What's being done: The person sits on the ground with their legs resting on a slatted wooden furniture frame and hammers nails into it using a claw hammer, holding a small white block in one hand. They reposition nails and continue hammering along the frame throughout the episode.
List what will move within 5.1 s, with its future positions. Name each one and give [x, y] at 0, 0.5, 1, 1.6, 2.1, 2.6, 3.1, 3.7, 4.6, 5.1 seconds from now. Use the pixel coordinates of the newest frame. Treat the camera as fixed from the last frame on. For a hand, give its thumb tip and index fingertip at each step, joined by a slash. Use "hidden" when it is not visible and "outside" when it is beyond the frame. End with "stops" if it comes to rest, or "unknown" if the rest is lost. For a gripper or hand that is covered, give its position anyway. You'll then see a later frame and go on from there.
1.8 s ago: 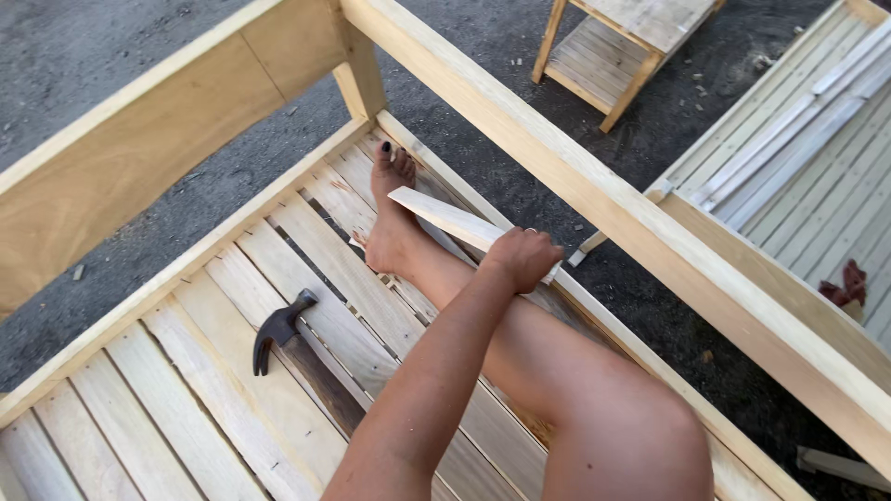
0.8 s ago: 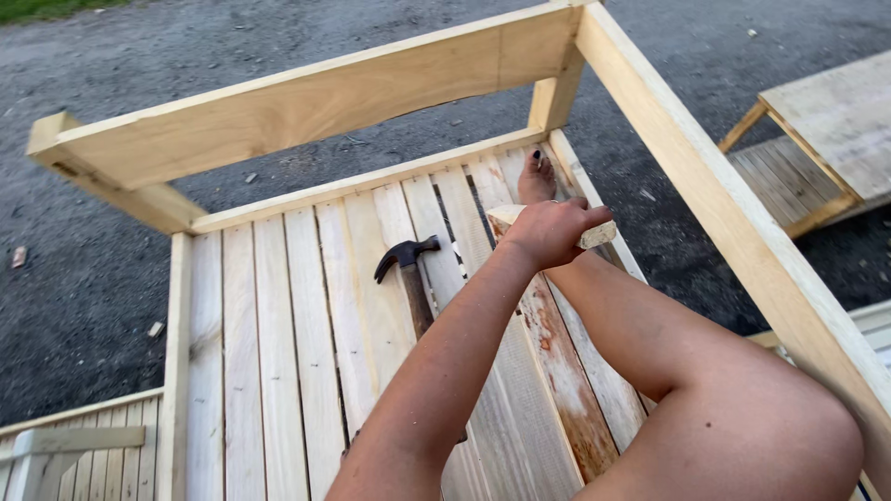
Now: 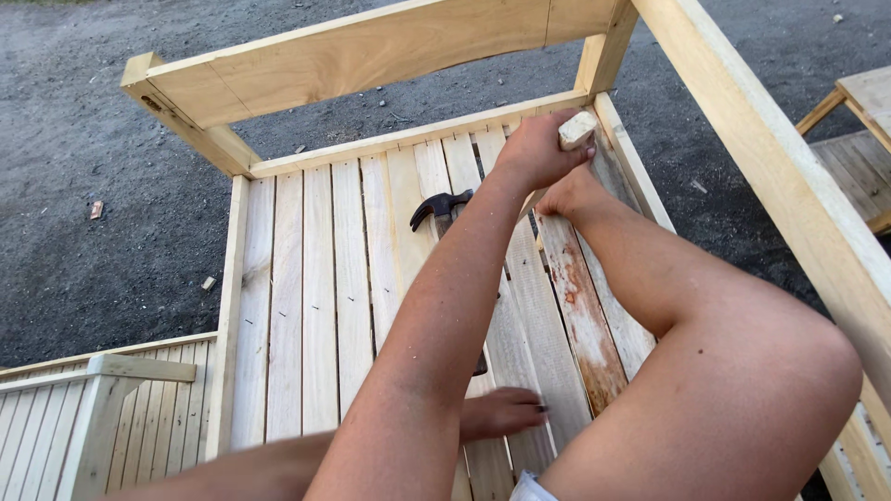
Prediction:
tapered white wooden block: [568, 141] [482, 144] [404, 143] [411, 159] [394, 186] [404, 182] [400, 188] [399, 189] [399, 204] [400, 187]
left hand: [593, 154]/[584, 118] [503, 137]/[484, 95] [417, 138]/[389, 117] [425, 170]/[389, 132] [396, 183]/[373, 160] [425, 192]/[392, 159] [418, 199]/[385, 161] [413, 191]/[384, 166] [408, 207]/[379, 187] [407, 193]/[385, 170]
right hand: [535, 205]/[517, 156] [545, 98]/[575, 110] [527, 98]/[542, 115] [522, 96]/[564, 108] [474, 172]/[517, 158] [440, 281]/[468, 261] [441, 290]/[467, 265] [447, 282]/[473, 256] [440, 273]/[466, 247] [444, 276]/[470, 248]

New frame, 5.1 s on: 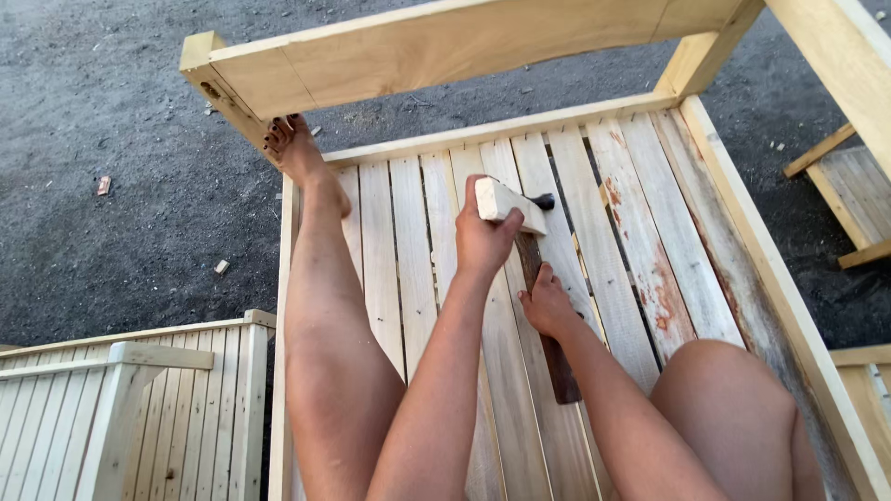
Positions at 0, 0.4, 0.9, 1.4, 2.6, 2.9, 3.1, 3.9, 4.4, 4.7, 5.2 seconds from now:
tapered white wooden block: [508, 205] [499, 200] [495, 198] [496, 208] [413, 189] [419, 202] [427, 212] [434, 204] [430, 186] [416, 186] [420, 191]
claw hammer with dark wooden handle: [540, 292] [540, 292] [540, 292] [540, 292] [549, 296] [525, 269] [496, 197] [497, 165] [545, 265] [545, 271] [537, 274]
left hand: [516, 212]/[492, 186] [511, 205]/[484, 178] [505, 201]/[477, 169] [510, 209]/[485, 188] [427, 188]/[408, 176] [433, 204]/[413, 193] [440, 214]/[421, 203] [447, 201]/[430, 188] [447, 188]/[430, 165] [432, 183]/[416, 166] [429, 191]/[415, 177]
right hand: [521, 292]/[548, 263] [523, 294]/[549, 265] [524, 297]/[552, 267] [528, 296]/[556, 267] [525, 287]/[523, 281] [498, 242]/[505, 252] [474, 192]/[490, 199] [474, 168]/[492, 170] [523, 228]/[530, 238] [515, 243]/[531, 248] [508, 244]/[524, 250]

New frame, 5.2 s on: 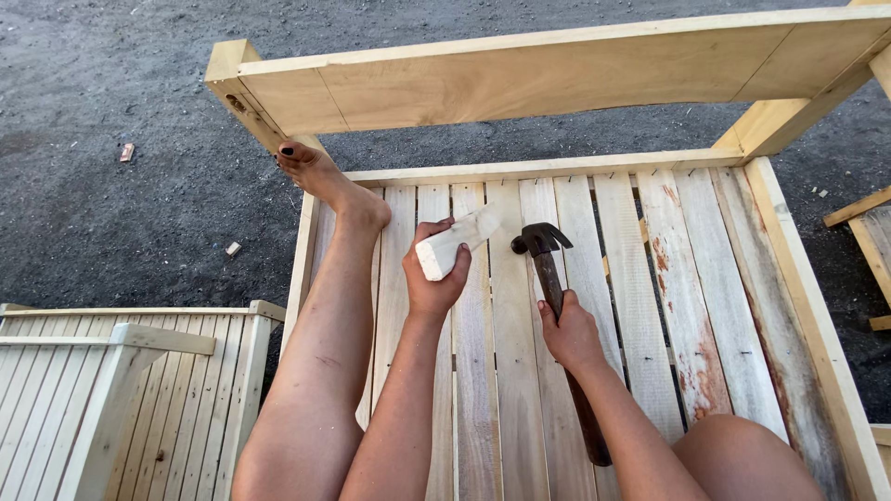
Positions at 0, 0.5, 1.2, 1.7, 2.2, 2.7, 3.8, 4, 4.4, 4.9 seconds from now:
tapered white wooden block: [454, 244] [451, 223] [448, 208] [454, 197] [444, 194] [446, 190] [440, 209] [460, 232] [488, 261] [586, 283]
claw hammer with dark wooden handle: [568, 338] [562, 267] [547, 256] [558, 262] [554, 261] [550, 259] [592, 293] [634, 339] [623, 343] [630, 375]
left hand: [465, 245]/[450, 227] [464, 226]/[449, 213] [464, 205]/[447, 195] [471, 198]/[450, 186] [462, 192]/[443, 184] [463, 191]/[443, 180] [452, 206]/[435, 196] [468, 234]/[452, 218] [501, 262]/[487, 243] [594, 288]/[576, 256]
right hand: [540, 302]/[557, 310] [538, 236]/[550, 240] [522, 222]/[538, 230] [531, 232]/[545, 240] [529, 231]/[542, 238] [522, 227]/[536, 235] [563, 244]/[568, 257] [605, 289]/[612, 304] [599, 295]/[617, 308] [618, 324]/[617, 338]

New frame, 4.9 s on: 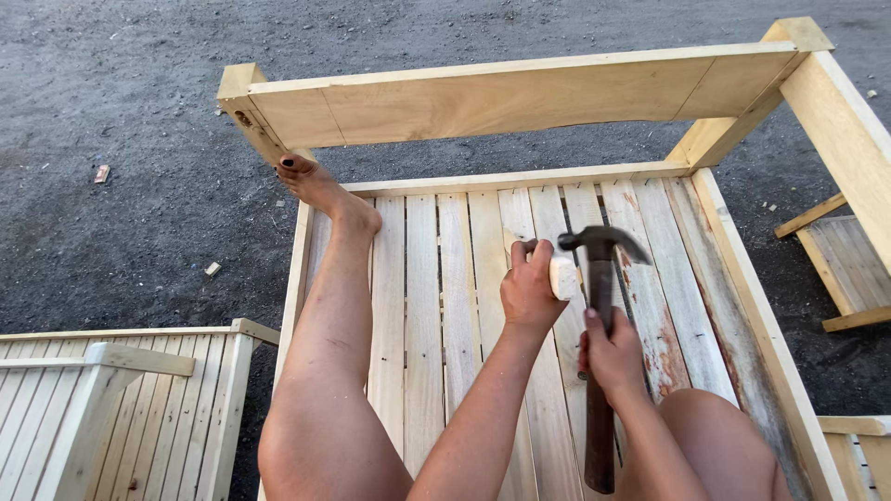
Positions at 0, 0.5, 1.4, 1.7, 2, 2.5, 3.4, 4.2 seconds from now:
tapered white wooden block: [560, 274] [567, 256] [550, 229] [472, 247] [470, 265] [465, 265] [466, 276] [496, 311]
claw hammer with dark wooden handle: [600, 355] [654, 379] [660, 370] [594, 406] [575, 422] [608, 306] [604, 334] [604, 334]
left hand: [567, 279]/[550, 250] [573, 276]/[553, 240] [551, 251]/[526, 215] [496, 262]/[469, 237] [493, 276]/[468, 255] [484, 271]/[462, 252] [484, 279]/[464, 267] [511, 313]/[496, 294]
right hand: [588, 309]/[588, 322] [625, 378]/[629, 383] [634, 352]/[641, 367] [574, 357]/[578, 375] [557, 380]/[561, 383] [558, 309]/[572, 290] [543, 341]/[548, 340] [524, 355]/[549, 328]

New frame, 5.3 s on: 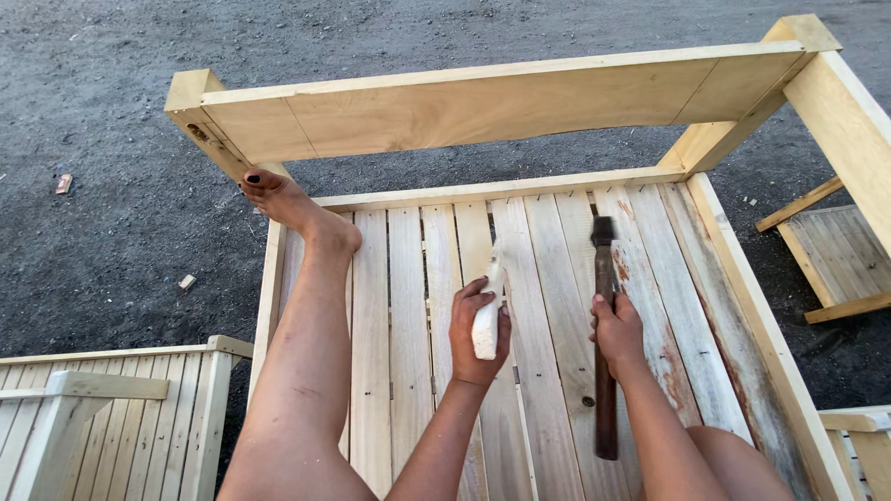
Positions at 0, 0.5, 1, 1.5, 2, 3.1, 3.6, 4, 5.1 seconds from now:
tapered white wooden block: [489, 309] [511, 287] [540, 291] [543, 297] [545, 294] [530, 285] [522, 288] [555, 287] [551, 285]
claw hammer with dark wooden handle: [606, 338] [601, 351] [617, 295] [611, 309] [609, 303] [594, 302] [562, 260] [570, 239] [582, 257]
left hand: [503, 311]/[490, 297] [525, 286]/[511, 271] [549, 295]/[543, 272] [555, 303]/[547, 279] [558, 300]/[546, 276] [544, 288]/[529, 267] [534, 290]/[519, 271] [567, 297]/[554, 269] [563, 292]/[547, 261]
right hand: [596, 296]/[594, 304] [581, 312]/[579, 316] [579, 257]/[592, 270] [575, 280]/[592, 294] [573, 273]/[594, 290] [564, 267]/[579, 272] [537, 234]/[553, 237] [548, 219]/[563, 219] [555, 238]/[569, 244]

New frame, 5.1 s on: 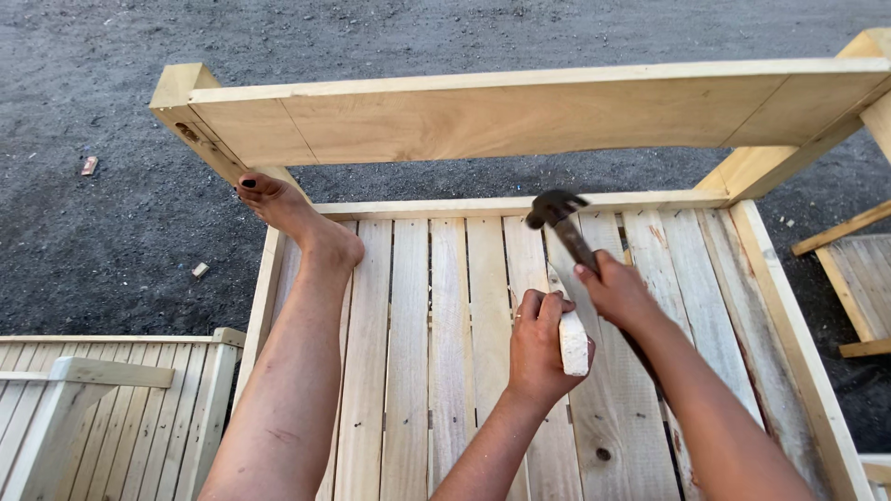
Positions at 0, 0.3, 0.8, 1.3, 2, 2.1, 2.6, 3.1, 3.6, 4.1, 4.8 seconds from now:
tapered white wooden block: [569, 327] [568, 329] [558, 331] [518, 342] [542, 321] [562, 324] [610, 350] [623, 367] [655, 340] [627, 354] [655, 337]
claw hammer with dark wooden handle: [607, 292] [589, 287] [582, 281] [668, 411] [644, 405] [647, 405] [765, 402] [714, 398] [682, 401] [666, 371] [680, 365]
left hand: [582, 337]/[567, 300] [581, 337]/[564, 305] [572, 339]/[558, 310] [532, 346]/[511, 327] [560, 322]/[538, 305] [576, 324]/[555, 308] [623, 343]/[612, 319] [638, 359]/[626, 329] [669, 351]/[653, 314] [647, 359]/[631, 327] [665, 347]/[659, 314]
right hand: [576, 267]/[592, 274] [556, 257]/[579, 257] [552, 257]/[570, 259] [651, 354]/[641, 369] [627, 345]/[626, 355] [631, 345]/[630, 356] [780, 358]/[766, 357] [723, 348]/[710, 346] [672, 350]/[664, 350] [643, 321]/[647, 336] [658, 314]/[660, 314]

